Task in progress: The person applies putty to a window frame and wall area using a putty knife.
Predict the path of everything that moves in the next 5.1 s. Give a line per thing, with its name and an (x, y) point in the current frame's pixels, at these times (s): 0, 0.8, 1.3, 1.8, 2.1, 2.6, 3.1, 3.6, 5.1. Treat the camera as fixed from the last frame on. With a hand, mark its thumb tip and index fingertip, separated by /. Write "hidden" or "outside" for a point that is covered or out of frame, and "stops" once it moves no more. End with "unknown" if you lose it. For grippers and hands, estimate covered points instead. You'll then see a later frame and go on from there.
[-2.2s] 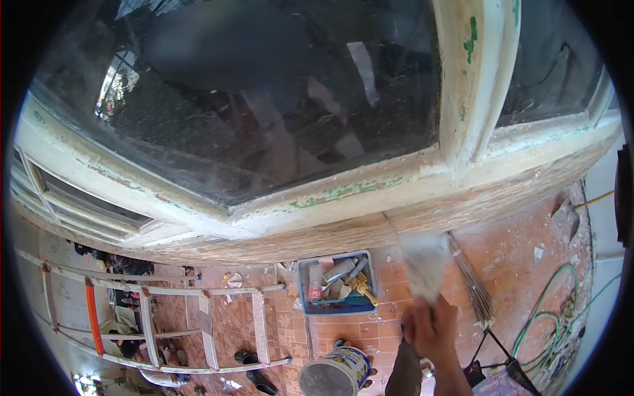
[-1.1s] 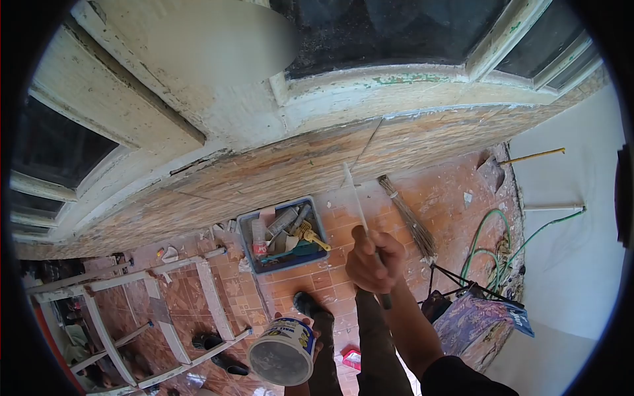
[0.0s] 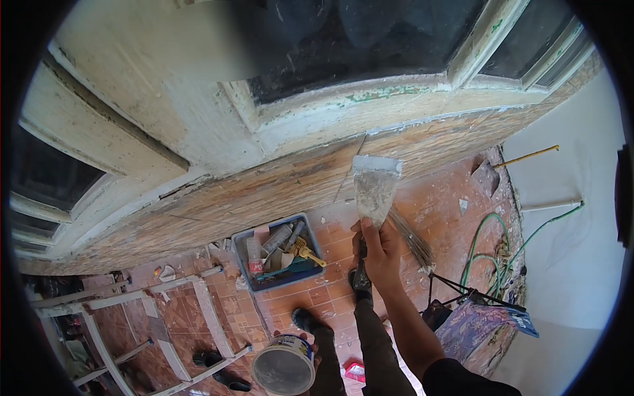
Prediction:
metal putty knife with dark handle: (372, 210) (380, 170) (351, 178) (384, 193) (392, 173) (402, 168) (320, 316) (332, 334) (418, 170)
white putty tub with blue band: (284, 364) (288, 358) (258, 366) (248, 362) (256, 362) (252, 360) (276, 311) (301, 311) (336, 284)
left hand: (255, 356)/(275, 332) (264, 347)/(280, 324) (237, 354)/(250, 332) (228, 355)/(240, 333) (236, 350)/(252, 329) (236, 352)/(247, 329) (238, 307)/(254, 287) (257, 291)/(286, 275) (296, 274)/(321, 261)
right hand: (367, 218)/(354, 231) (379, 203)/(375, 171) (361, 213)/(361, 179) (397, 218)/(395, 196) (407, 198)/(405, 170) (420, 191)/(416, 165) (355, 343)/(335, 313) (361, 354)/(353, 332) (435, 192)/(427, 163)

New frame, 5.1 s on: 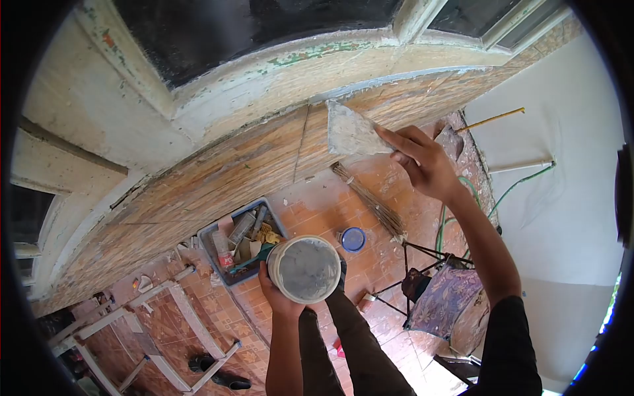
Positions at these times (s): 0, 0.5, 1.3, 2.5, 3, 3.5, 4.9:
metal putty knife with dark handle: (371, 137) (359, 107) (357, 107) (361, 119) (354, 106) (394, 97) (365, 150)
white putty tub with blue band: (302, 268) (295, 280) (293, 295) (293, 290) (300, 288) (302, 287) (272, 305)
left hand: (260, 263)/(283, 246) (259, 288)/(277, 264) (260, 299)/(272, 276) (260, 297)/(271, 273) (266, 289)/(279, 265) (265, 289)/(278, 265) (245, 318)/(253, 291)
right hand: (392, 159)/(379, 128) (393, 111)/(363, 94) (392, 104)/(363, 99) (396, 118)/(367, 107) (388, 107)/(361, 95) (428, 102)/(403, 86) (380, 169)/(373, 139)

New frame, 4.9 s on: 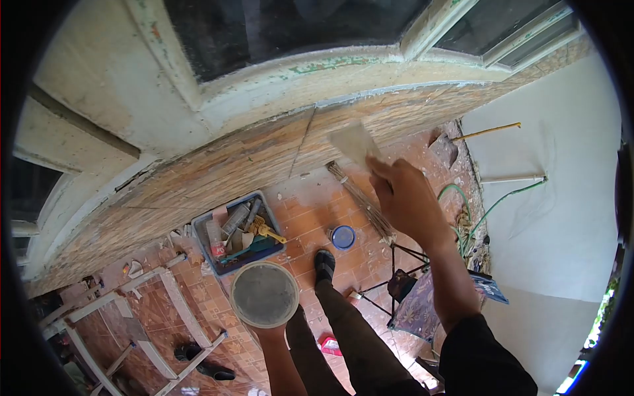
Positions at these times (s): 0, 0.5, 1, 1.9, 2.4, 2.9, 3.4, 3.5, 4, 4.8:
metal putty knife with dark handle: (364, 153) (358, 125) (366, 127) (306, 224) (265, 310) (296, 322) (298, 325) (300, 310) (332, 137) (325, 148)
white putty tub with blue band: (265, 294) (249, 304) (252, 302) (220, 314) (237, 296) (257, 301) (243, 290) (242, 289) (256, 295) (259, 300)
left hand: (238, 305)/(246, 280) (236, 315)/(233, 291) (251, 312)/(233, 284) (209, 322)/(209, 295) (193, 290)/(212, 265) (217, 290)/(235, 273) (202, 287)/(221, 271) (203, 287)/(219, 270) (219, 291)/(237, 275) (222, 304)/(238, 282)
right hand: (376, 171)/(372, 144) (363, 153)/(360, 132) (371, 159)/(366, 133) (326, 257)/(317, 225) (304, 330)/(282, 308) (307, 326)/(294, 321) (317, 329)/(312, 343) (324, 323)/(305, 327) (368, 151)/(342, 131) (370, 154)/(336, 136)

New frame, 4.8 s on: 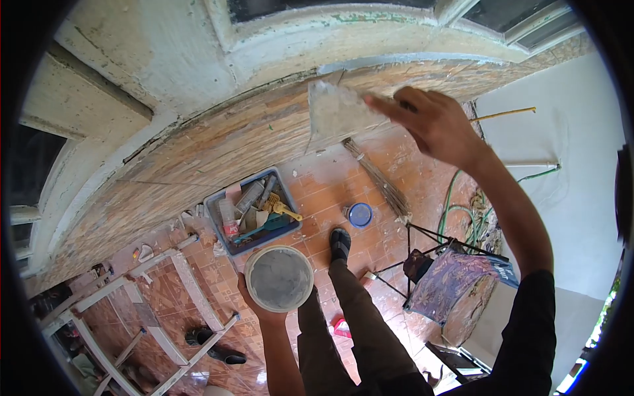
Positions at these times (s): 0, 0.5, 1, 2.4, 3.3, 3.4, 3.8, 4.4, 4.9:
metal putty knife with dark handle: (357, 110) (352, 106) (336, 105) (343, 99) (326, 146) (325, 174) (328, 103) (338, 185) (306, 115)
white putty tub with blue band: (278, 278) (278, 279) (264, 286) (256, 295) (247, 296) (250, 299) (243, 307) (245, 308) (239, 308)
left hand: (238, 283)/(255, 259) (242, 279)/(259, 258) (229, 290)/(242, 268) (221, 297)/(237, 274) (214, 299)/(228, 277) (216, 297)/(232, 276) (211, 308)/(228, 280) (207, 302)/(226, 280) (209, 306)/(221, 280)
right hand: (403, 118)/(370, 96) (382, 138)/(364, 106) (344, 142)/(344, 109) (366, 132)/(359, 129) (333, 173)/(333, 144) (334, 204)/(331, 172) (333, 134)/(334, 107) (359, 206)/(347, 177) (311, 153)/(309, 119)

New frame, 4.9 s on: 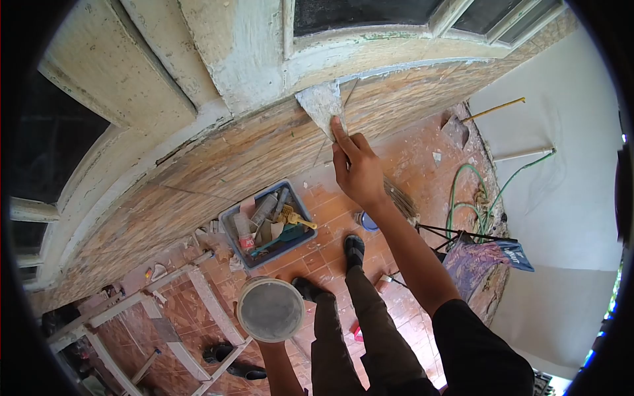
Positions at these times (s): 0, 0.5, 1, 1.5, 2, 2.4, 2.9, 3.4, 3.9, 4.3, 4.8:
metal putty knife with dark handle: (330, 118) (329, 115) (320, 174) (351, 108) (343, 110) (355, 161) (350, 131) (356, 113) (358, 111) (352, 107) (353, 144)
white putty tub with blue band: (270, 309) (269, 305) (287, 299) (279, 304) (272, 303) (285, 304) (285, 309) (286, 307) (287, 304) (287, 306) (277, 306)
left hand: (240, 309)/(250, 283) (244, 308)/(252, 279) (249, 299)/(267, 275) (253, 313)/(261, 279) (244, 301)/(255, 274) (245, 299)/(266, 274) (256, 310)/(265, 283) (254, 306)/(267, 279) (255, 309)/(270, 279) (252, 308)/(268, 279) (245, 304)/(260, 278)
right hand: (335, 152)/(334, 121) (336, 147)/(337, 117) (332, 199)/(325, 172) (364, 137)/(361, 113) (353, 138)/(350, 114) (368, 183)/(364, 173) (349, 138)/(346, 144) (359, 147)/(357, 115) (372, 143)/(362, 114) (356, 135)/(353, 107) (366, 171)/(359, 149)

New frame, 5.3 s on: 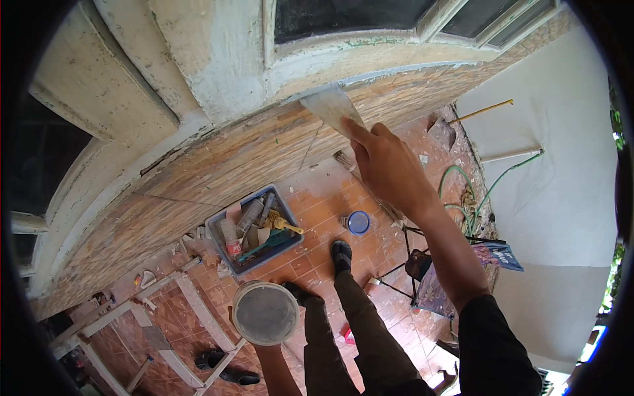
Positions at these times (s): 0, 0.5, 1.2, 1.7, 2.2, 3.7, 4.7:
metal putty knife with dark handle: (341, 117) (334, 113) (345, 143) (327, 153) (307, 219) (319, 294) (318, 315)
white putty tub with blue band: (265, 313) (256, 314) (264, 315) (261, 316) (264, 291) (275, 283) (279, 292)
left hand: (234, 317)/(248, 285) (228, 316)/(238, 288) (232, 324)/(244, 288) (227, 316)/(237, 288) (233, 299)/(242, 274) (234, 270)/(251, 260) (237, 289)/(255, 272)
right hand: (359, 149)/(350, 126) (342, 142)/(339, 115) (357, 172)/(354, 147) (338, 179)/(334, 149) (331, 244)/(318, 218) (339, 302)/(318, 291) (325, 308)/(314, 321)

